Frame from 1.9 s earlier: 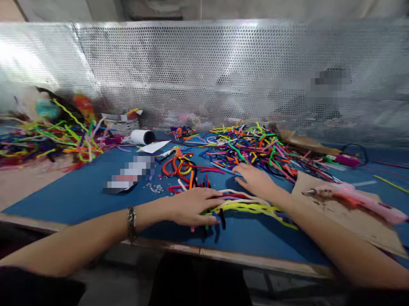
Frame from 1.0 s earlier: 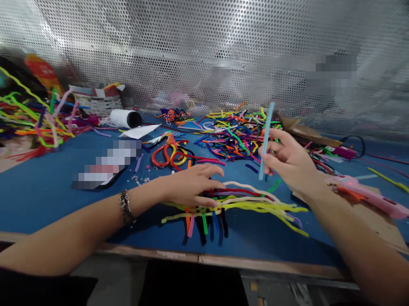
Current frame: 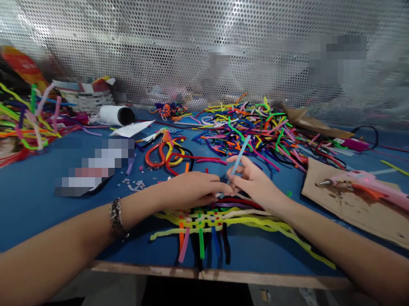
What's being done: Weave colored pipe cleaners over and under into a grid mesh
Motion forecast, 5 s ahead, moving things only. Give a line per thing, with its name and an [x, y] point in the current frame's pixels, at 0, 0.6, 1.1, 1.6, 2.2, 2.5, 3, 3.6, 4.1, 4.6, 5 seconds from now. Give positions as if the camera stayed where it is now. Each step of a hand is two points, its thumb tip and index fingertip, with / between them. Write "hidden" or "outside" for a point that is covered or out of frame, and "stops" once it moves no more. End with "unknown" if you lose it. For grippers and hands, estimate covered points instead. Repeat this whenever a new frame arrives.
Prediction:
light blue pipe cleaner: [236, 165] [226, 159] [205, 163] [203, 163] [204, 164] [204, 164] [203, 163] [206, 164] [211, 164] [211, 165] [224, 203]
woven multicolored pipe cleaner mesh: [216, 217] [214, 216] [212, 218] [210, 219] [209, 219] [208, 220] [209, 216] [213, 212] stops
left hand: [214, 198]/[229, 196] [215, 192]/[223, 191] [212, 191]/[215, 193] [219, 195]/[211, 197] [219, 196]/[214, 197] [216, 196]/[216, 199] [212, 225]/[221, 199] [224, 201]/[221, 195] [219, 201]/[223, 200] stops
right hand: [229, 178]/[227, 163] [235, 187]/[234, 190] [232, 198]/[231, 201] [231, 195]/[227, 201] [233, 207]/[236, 214] [226, 205]/[225, 207] [226, 203]/[223, 205] [223, 204]/[227, 207] [227, 210]/[230, 210] [232, 216]/[241, 228] [235, 209]/[240, 215]

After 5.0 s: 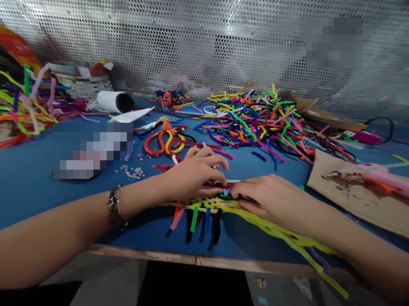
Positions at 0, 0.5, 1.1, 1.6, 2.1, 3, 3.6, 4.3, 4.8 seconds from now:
light blue pipe cleaner: [225, 192] [207, 153] [206, 152] [206, 153] [205, 155] [207, 156] [232, 198] [233, 203] [209, 157]
left hand: [222, 190]/[221, 189] [218, 190]/[222, 191] [219, 208]/[220, 191] [219, 206]/[218, 189] [215, 201]/[223, 192] [220, 198]/[226, 196] [222, 199]/[231, 194] [221, 199]/[229, 201] [222, 198]/[228, 200]
right hand: [236, 198]/[241, 205] [231, 190]/[229, 194] [225, 199]/[225, 199] [227, 192]/[225, 198] [229, 200]/[229, 206] [241, 197]/[241, 201] [240, 204]/[248, 214] [249, 207]/[254, 217] [240, 200]/[240, 208]

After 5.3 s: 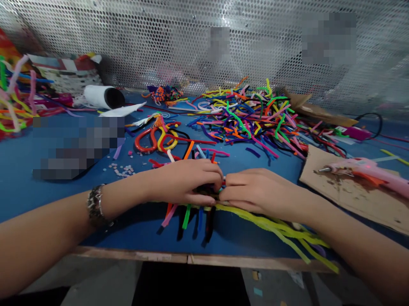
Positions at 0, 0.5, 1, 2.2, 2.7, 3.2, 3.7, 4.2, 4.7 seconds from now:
light blue pipe cleaner: [202, 154] [203, 155] [229, 202] [231, 196] [231, 199] [231, 198] [228, 185] [219, 191] [218, 192]
woven multicolored pipe cleaner mesh: [208, 197] [208, 196] [209, 195] [207, 189] [207, 190] [208, 191] [207, 185] stops
left hand: [214, 203]/[216, 196] [212, 203]/[215, 196] [215, 198]/[222, 191] [64, 161]/[63, 137] [68, 163]/[65, 144] unknown
right hand: [224, 203]/[225, 205] [229, 205]/[229, 214] [230, 208]/[225, 208] [237, 203]/[242, 208] [235, 204]/[244, 208] [237, 205]/[242, 210] [233, 189]/[242, 196] [222, 187]/[227, 199] [227, 189]/[225, 191]

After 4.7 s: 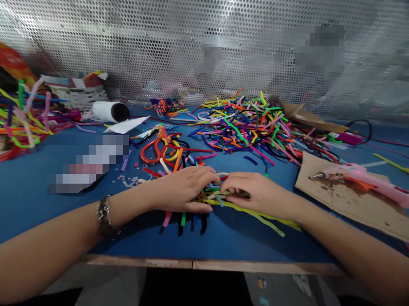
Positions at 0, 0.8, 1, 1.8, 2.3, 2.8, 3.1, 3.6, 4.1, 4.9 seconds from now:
left hand: [211, 212]/[218, 188] [211, 204]/[214, 195] [209, 203]/[212, 202] [211, 205]/[213, 201] [211, 201]/[213, 199] [207, 202]/[213, 197] [209, 203]/[213, 198] [203, 198]/[216, 197] [197, 190]/[219, 202] [208, 202]/[221, 200]
right hand: [227, 197]/[225, 199] [226, 202]/[227, 208] [227, 204]/[225, 211] [226, 206]/[225, 212] [224, 195]/[224, 200] [231, 202]/[230, 208] [226, 202]/[232, 208] [233, 200]/[237, 207] [231, 215]/[236, 222] [229, 217]/[222, 214]

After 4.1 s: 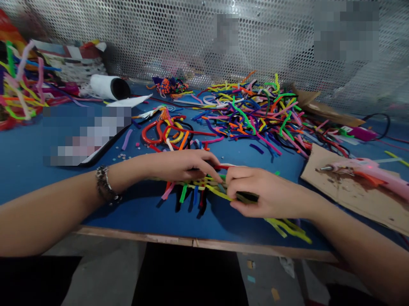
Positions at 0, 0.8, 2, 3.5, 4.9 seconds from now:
left hand: [200, 174]/[221, 187] [210, 185]/[223, 185] [212, 186]/[216, 188] stops
right hand: [233, 200]/[238, 206] [231, 201]/[224, 198] [234, 192]/[235, 197] [231, 199]/[232, 198] [232, 196]/[235, 203]

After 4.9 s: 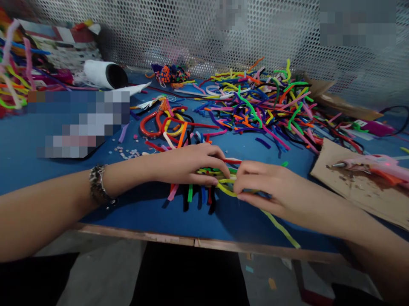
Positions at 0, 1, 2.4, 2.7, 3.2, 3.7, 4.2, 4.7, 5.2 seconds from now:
left hand: [217, 183]/[228, 182] [216, 184]/[233, 181] [216, 182]/[233, 184] [212, 190]/[233, 185] [212, 189]/[229, 181] [213, 186]/[224, 191] [214, 187]/[223, 193] [212, 188]/[223, 192] [217, 186]/[225, 187]
right hand: [238, 194]/[241, 202] [242, 182]/[248, 189] [250, 190]/[251, 196] [244, 186]/[242, 191] [242, 191]/[242, 195] [240, 191]/[240, 197] [238, 190]/[238, 196] [238, 182]/[234, 187] [234, 187]/[230, 188]

